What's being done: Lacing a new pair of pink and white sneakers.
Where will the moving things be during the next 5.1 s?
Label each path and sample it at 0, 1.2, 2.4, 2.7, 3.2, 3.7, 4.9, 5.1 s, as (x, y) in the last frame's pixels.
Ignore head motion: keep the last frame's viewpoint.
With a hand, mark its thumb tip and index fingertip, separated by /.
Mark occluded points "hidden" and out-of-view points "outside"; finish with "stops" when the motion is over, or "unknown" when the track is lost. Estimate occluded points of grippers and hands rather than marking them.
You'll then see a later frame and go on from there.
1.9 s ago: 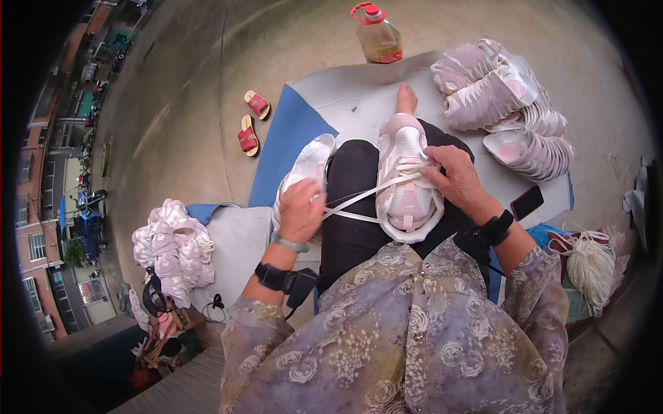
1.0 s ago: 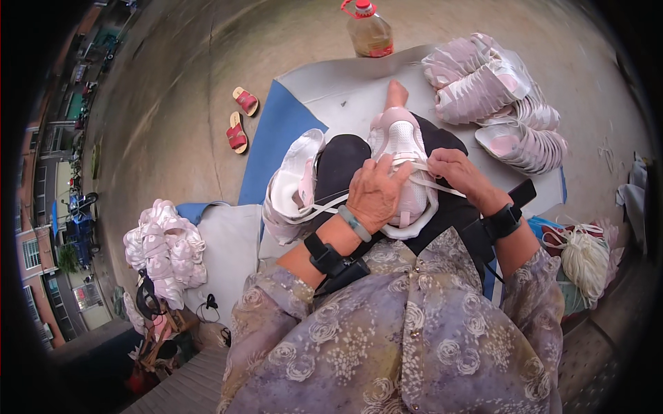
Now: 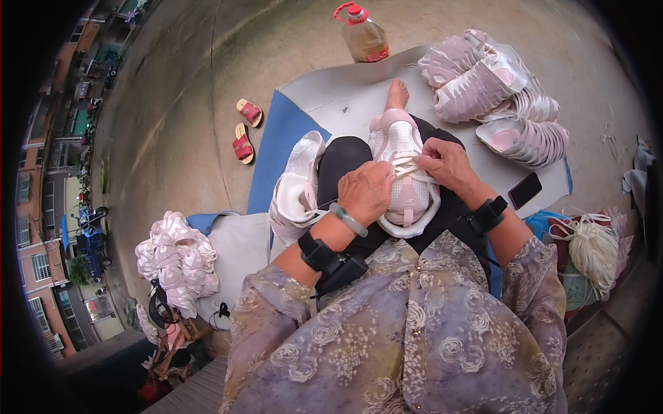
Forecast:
left hand: (392, 178)/(382, 177) (374, 183)/(371, 181) (200, 248)/(201, 247) (223, 228)/(225, 233) (368, 175)/(371, 184) (370, 171)/(371, 180) (386, 171)/(377, 168) (394, 182)/(380, 163)
right hand: (419, 160)/(426, 160) (429, 183)/(435, 178) (589, 214)/(590, 203) (588, 206)/(586, 205) (437, 172)/(427, 176) (433, 167)/(430, 168) (425, 170)/(432, 170) (432, 172)/(438, 171)

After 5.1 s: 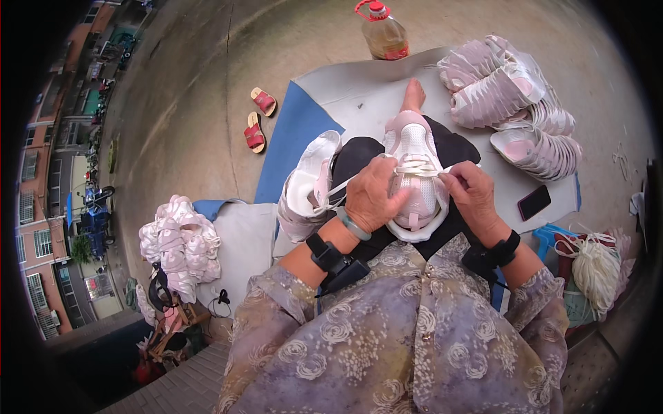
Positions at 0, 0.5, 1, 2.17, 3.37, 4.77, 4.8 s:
left hand: (406, 185)/(392, 165) (397, 187)/(399, 171) (396, 187)/(396, 173) (400, 157)/(400, 170) (407, 190)/(403, 187) (378, 205)/(374, 208) (384, 207)/(380, 209)
right hand: (444, 178)/(450, 177) (406, 184)/(408, 183) (525, 250)/(528, 253) (493, 228)/(496, 226) (439, 200)/(447, 169) (438, 192)/(442, 163) (439, 187)/(441, 160)

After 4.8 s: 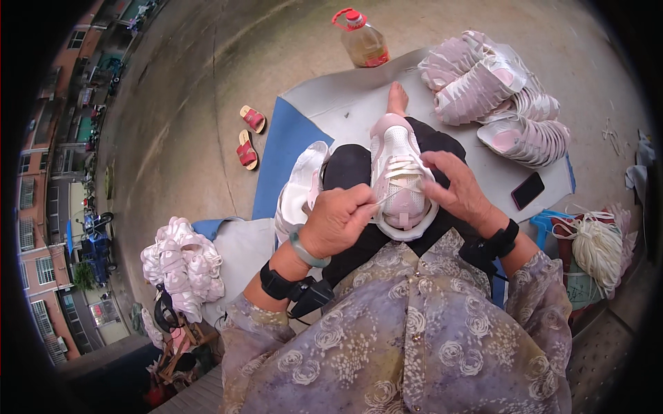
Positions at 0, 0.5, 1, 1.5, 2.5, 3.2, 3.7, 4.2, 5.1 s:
white flat shoelace: (400, 178) (399, 179) (408, 180) (421, 176) (405, 172) (395, 175) (393, 175) (409, 174) (408, 171)
left hand: (374, 209)/(370, 211) (364, 197)/(369, 195) (369, 195)/(376, 189) (412, 191)/(414, 185) (286, 156)/(288, 151) (178, 226)/(176, 227) (260, 188)/(261, 185) (401, 195)/(400, 191) (402, 190)/(400, 185)
right hand: (426, 184)/(426, 157) (398, 164)/(397, 183) (405, 159)/(404, 173) (593, 118)/(578, 101) (636, 167)/(633, 160) unknown

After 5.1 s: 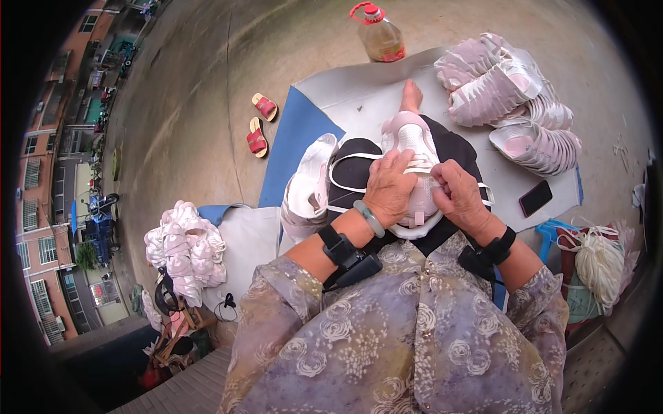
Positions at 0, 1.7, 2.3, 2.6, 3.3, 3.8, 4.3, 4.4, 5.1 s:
white flat shoelace: (420, 169) (429, 182) (416, 173) (427, 177) (421, 178) (418, 179) (414, 180) (413, 180) (420, 177)
left hand: (412, 187)/(410, 182) (435, 186)/(435, 176) (501, 297)/(510, 288) (416, 189)/(421, 182) (402, 184)/(408, 177) (400, 181)/(400, 178) (393, 191)/(389, 189) (395, 186)/(389, 185) (403, 177)/(399, 163)
right hand: (437, 190)/(436, 175) (466, 175)/(467, 173) (436, 205)/(448, 221) (507, 185)/(513, 198) (504, 218)/(506, 231) (489, 214)/(491, 224) (490, 190)/(491, 198) (500, 181)/(502, 193) (554, 182)/(556, 213)

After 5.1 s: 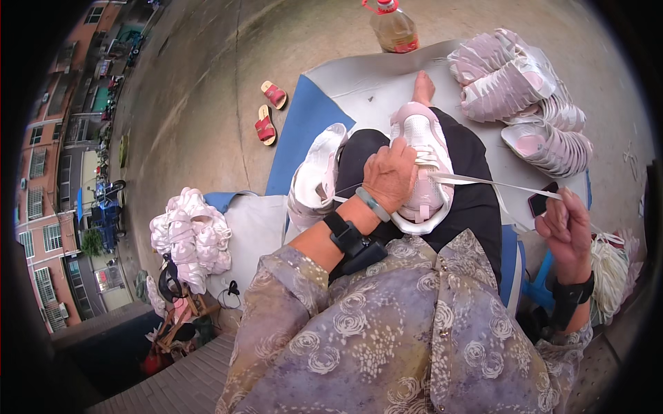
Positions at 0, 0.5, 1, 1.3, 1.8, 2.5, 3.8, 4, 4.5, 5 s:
white flat shoelace: (431, 172) (455, 187) (424, 168) (418, 163) (411, 162) (420, 161) (419, 171) stops
left hand: (413, 170)/(410, 156) (463, 194)/(459, 192) (435, 97)/(443, 128) (393, 79)/(411, 107) (379, 79)/(401, 99) (412, 181)/(411, 174) (255, 186)/(252, 183) (229, 207)/(227, 206) (391, 185)/(392, 173) (395, 181)/(389, 183)
right hand: (566, 185)/(567, 218) (577, 211)/(564, 227) (477, 160)/(472, 158) (445, 170)/(445, 167) (432, 173)/(431, 169) (425, 169)/(425, 166) (481, 144)/(473, 138) (521, 141)/(509, 136) (487, 210)/(491, 223) (435, 189)/(450, 174)

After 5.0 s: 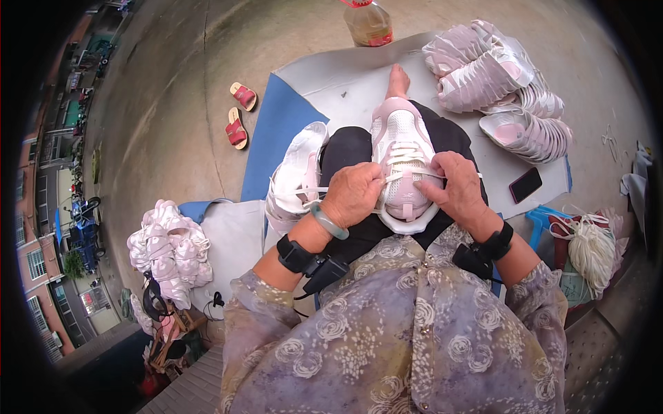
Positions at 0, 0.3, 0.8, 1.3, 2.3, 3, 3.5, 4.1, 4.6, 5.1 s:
left hand: (381, 180)/(375, 182) (380, 189)/(372, 193) (364, 170)/(356, 176) (350, 184)/(346, 182) (348, 177)/(349, 173) (390, 174)/(388, 168) (379, 190)/(369, 177) (390, 217)/(389, 178) (390, 188)/(356, 119) (302, 149)/(302, 133)
right hand: (423, 186)/(437, 169) (421, 185)/(437, 171) (442, 185)/(445, 178) (474, 191)/(474, 188) (486, 192)/(487, 182) (428, 188)/(435, 167) (426, 190)/(433, 168) (426, 187)/(435, 166) (456, 181)/(459, 178) (502, 189)/(504, 185)

